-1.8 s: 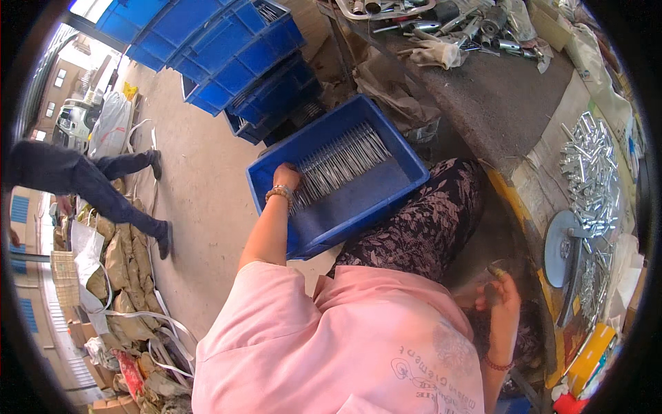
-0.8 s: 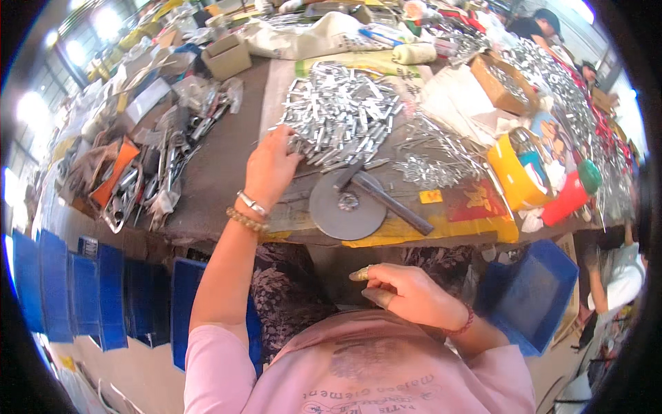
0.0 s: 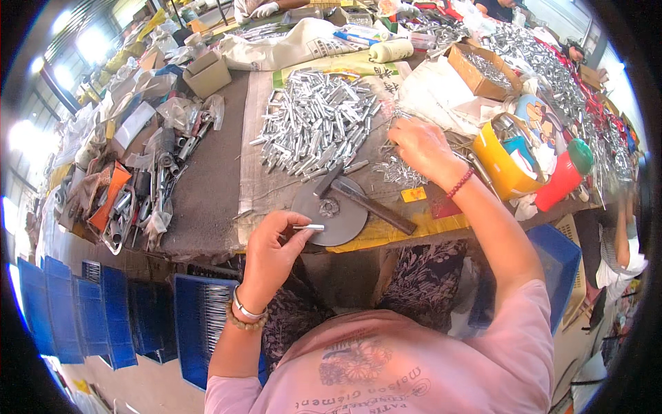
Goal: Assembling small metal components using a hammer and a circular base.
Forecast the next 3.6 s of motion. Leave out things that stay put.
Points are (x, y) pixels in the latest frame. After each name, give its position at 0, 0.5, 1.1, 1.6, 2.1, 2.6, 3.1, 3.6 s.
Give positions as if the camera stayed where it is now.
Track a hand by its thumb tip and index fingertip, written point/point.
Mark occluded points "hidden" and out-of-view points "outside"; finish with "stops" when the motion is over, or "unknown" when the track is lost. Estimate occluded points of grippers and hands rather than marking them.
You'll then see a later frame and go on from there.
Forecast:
right hand: (401, 145)/(399, 145) (348, 223)/(351, 217) (360, 222)/(359, 225) (357, 220)/(356, 223) (351, 221)/(346, 221) (387, 171)/(388, 168) (361, 193)/(366, 190) (330, 225)/(332, 217)

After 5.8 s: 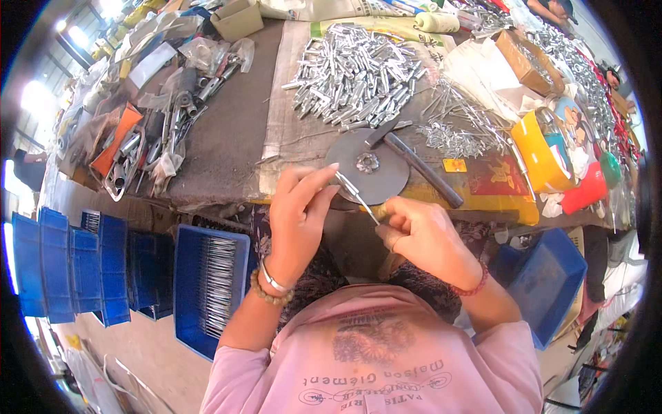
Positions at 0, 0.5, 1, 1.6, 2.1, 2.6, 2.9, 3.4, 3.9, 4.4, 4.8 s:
silver metal sleeve: (346, 184) (341, 192) (217, 244) (218, 303) hidden hidden hidden hidden hidden hidden hidden
thin metal rod: (368, 211) (355, 226) (241, 265) (232, 309) hidden hidden hidden hidden hidden hidden hidden
silver metal sleeve: hidden hidden hidden hidden hidden hidden hidden (298, 125) (344, 184) (342, 176) (339, 183)
left hand: (335, 194)/(340, 173) (337, 204)/(321, 176) (225, 254)/(211, 243) (205, 312)/(201, 310) (213, 314)/(212, 314) (190, 189)/(188, 186) (290, 122)/(288, 103) (295, 137)/(291, 117) (332, 192)/(341, 175) (340, 180)/(336, 174) (342, 188)/(341, 179)
right hand: (387, 229)/(389, 219) (360, 252)/(362, 241) (386, 215)/(381, 198) (393, 198)/(386, 188) (383, 224)/(375, 220) (375, 228)/(363, 218) (385, 238)/(376, 226) (407, 242)/(397, 230) (459, 167)/(461, 159) (428, 89)/(422, 81) (437, 108)/(435, 100)

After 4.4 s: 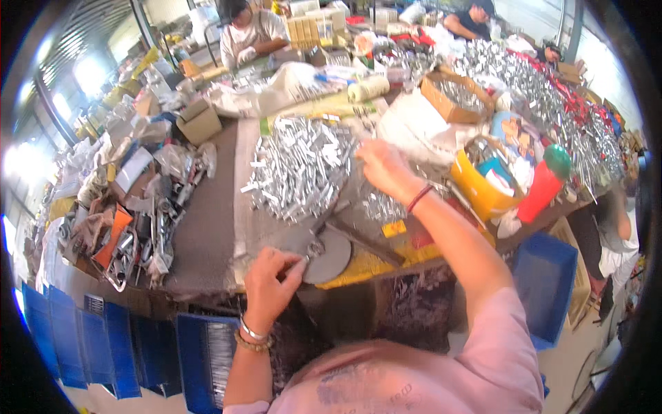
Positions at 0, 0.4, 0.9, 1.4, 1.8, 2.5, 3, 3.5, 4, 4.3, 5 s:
thin metal rod: hidden hidden (373, 192) (325, 261) (324, 266) (320, 266) (331, 263) (331, 263) (320, 265) (317, 265) (333, 263)
right hand: (366, 165)/(360, 158) (379, 178)/(376, 171) (378, 200)/(378, 188) (340, 262)/(339, 256) (344, 264)/(345, 266) (339, 264)/(339, 265) (377, 200)/(372, 198) (368, 209)/(367, 206) (323, 265)/(318, 258) (319, 264)/(315, 259) (372, 246)/(352, 225)

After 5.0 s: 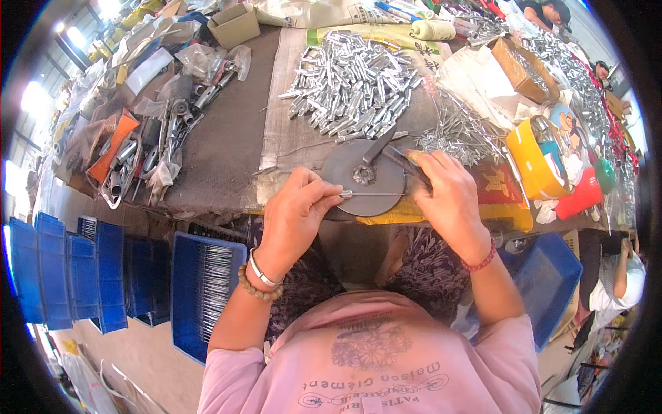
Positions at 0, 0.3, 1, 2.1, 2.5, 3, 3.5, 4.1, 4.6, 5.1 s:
dark-handled hammer: (403, 166) (375, 187) (407, 170) stops
silver metal sleeve: (343, 194) (340, 189) (333, 192) (336, 204) (270, 218) (205, 322) (197, 320) hidden hidden hidden
thin metal rod: (378, 194) (372, 189) (359, 203) (351, 237) (291, 260) (222, 330) (215, 329) hidden hidden hidden
left hand: (337, 199)/(335, 190) (337, 196)/(336, 184) (322, 200)/(325, 187) (328, 217)/(316, 189) (274, 237)/(253, 217) (205, 317)/(194, 316) (193, 314)/(189, 315) (213, 191)/(214, 180) (311, 111)/(318, 99) (332, 177)/(332, 167)
right hand: (422, 184)/(409, 155) (412, 210)/(385, 186) (384, 216)/(389, 207) (359, 266)/(356, 244) (347, 269)/(337, 234) (350, 259)/(343, 232) (350, 261)/(343, 244) (346, 273)/(332, 255) (372, 269)/(362, 247) (453, 128)/(451, 106)

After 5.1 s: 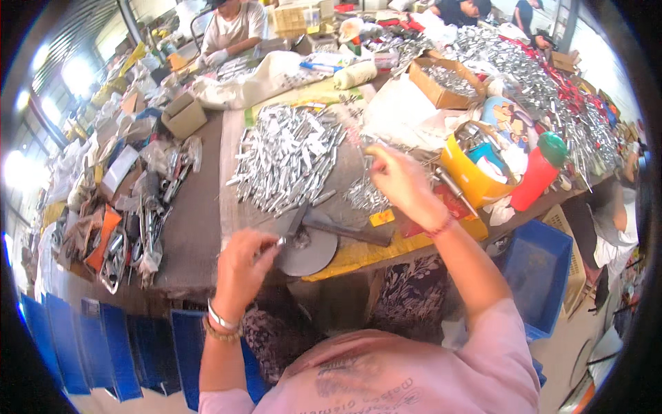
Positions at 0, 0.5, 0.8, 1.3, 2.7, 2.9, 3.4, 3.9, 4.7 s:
silver metal sleeve: (279, 242) (285, 261) (285, 262) (283, 260) (289, 264) stops
thin metal rod: hidden hidden (306, 231) (300, 258) (299, 263) (299, 262) (315, 259) stops
left hand: (274, 251)/(271, 243) (280, 267)/(277, 260) stops
right hand: (374, 174)/(367, 154) (355, 151)/(355, 126) (316, 226)/(313, 217) (317, 263)/(317, 256) (317, 265)/(317, 263) (319, 261)/(316, 258) (353, 213)/(349, 210) (347, 215)/(340, 210) (337, 219)/(337, 210)

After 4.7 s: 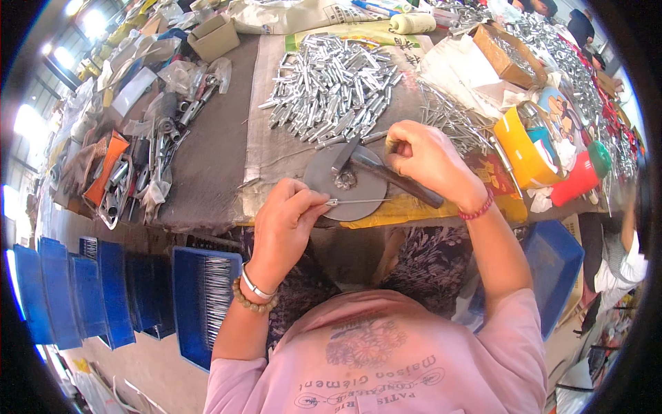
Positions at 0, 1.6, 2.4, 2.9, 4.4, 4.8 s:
dark-handled hammer: (383, 173) (376, 173) (368, 173) (389, 181) stops
silver metal sleeve: (330, 202) (332, 201) (331, 203) (331, 206) (212, 258) hidden
thin metal rod: (362, 201) (362, 200) (357, 200) (351, 234) (229, 259) hidden
left hand: (321, 209)/(322, 197) (323, 207)/(322, 196) (323, 210)/(323, 199) (321, 224)/(311, 191) (214, 256)/(208, 257) (212, 249)/(207, 250)
right hand: (392, 162)/(393, 152) (395, 191)/(378, 165) (382, 199)/(368, 181) (361, 256)/(363, 248) (383, 203)/(379, 189) (384, 209)/(381, 197)

